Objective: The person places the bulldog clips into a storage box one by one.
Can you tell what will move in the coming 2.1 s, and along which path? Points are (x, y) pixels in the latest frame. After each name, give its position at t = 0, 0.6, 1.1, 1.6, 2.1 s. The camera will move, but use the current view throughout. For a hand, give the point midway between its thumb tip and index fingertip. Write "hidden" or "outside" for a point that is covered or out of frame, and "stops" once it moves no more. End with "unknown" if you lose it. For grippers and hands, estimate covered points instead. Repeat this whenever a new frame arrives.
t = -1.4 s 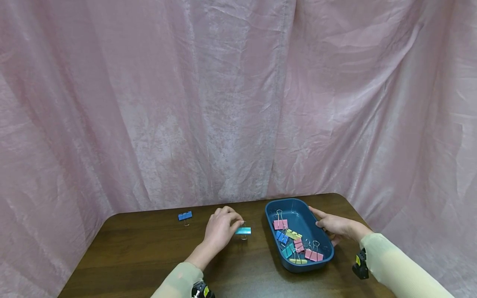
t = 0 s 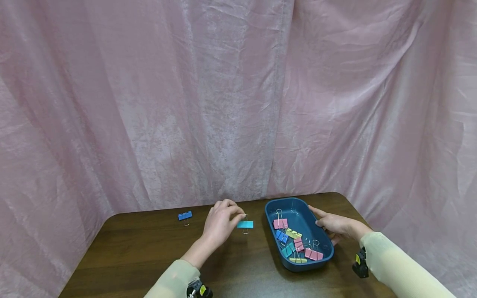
teal bulldog clip: (245, 224) (247, 222) (250, 218) (254, 214) (262, 211)
left hand: (242, 216) (245, 213) (247, 209) (251, 204) (259, 202)

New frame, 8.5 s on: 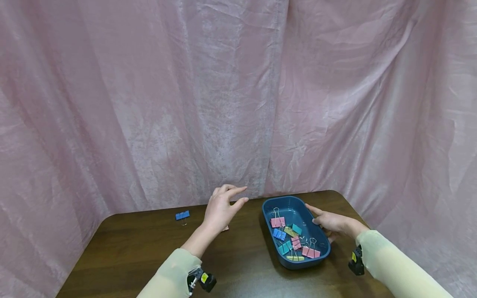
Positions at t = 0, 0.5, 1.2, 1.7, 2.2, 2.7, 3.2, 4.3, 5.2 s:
left hand: (245, 193) (227, 194) (210, 195) (206, 197) (203, 200) (205, 204) (210, 205) (213, 213) (214, 216)

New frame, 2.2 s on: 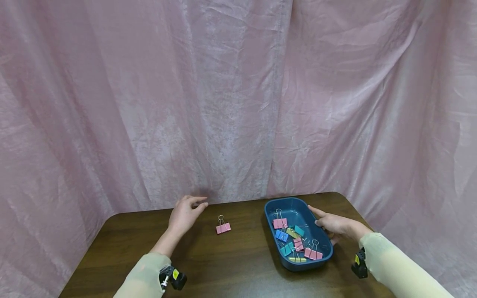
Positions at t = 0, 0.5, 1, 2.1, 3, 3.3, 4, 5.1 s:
left hand: (206, 200) (208, 204) (212, 206) (215, 214) (216, 217) (216, 216) (216, 218) (220, 214)

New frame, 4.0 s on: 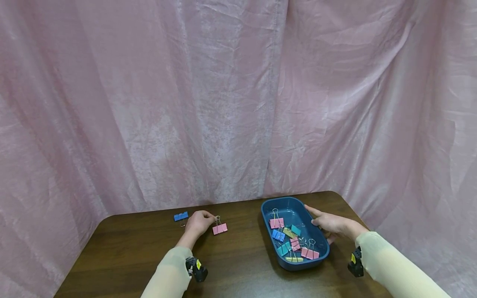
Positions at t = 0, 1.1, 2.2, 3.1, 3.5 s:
pink bulldog clip: (220, 228) (219, 225) (226, 221) (240, 214) (249, 209)
left hand: (213, 218) (216, 214) (222, 211) (237, 204) (247, 200)

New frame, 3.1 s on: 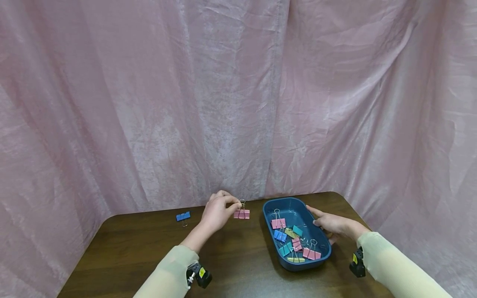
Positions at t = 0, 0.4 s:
pink bulldog clip: (241, 214) (251, 209)
left hand: (239, 204) (248, 201)

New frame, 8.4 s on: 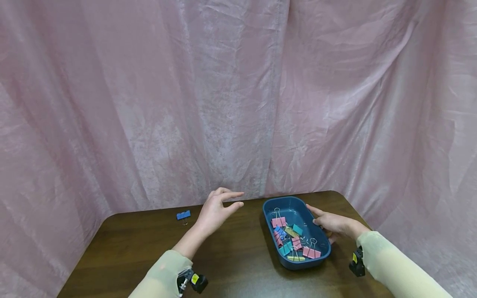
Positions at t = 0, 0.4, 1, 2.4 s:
left hand: (241, 199) (233, 199) (219, 202) (184, 202)

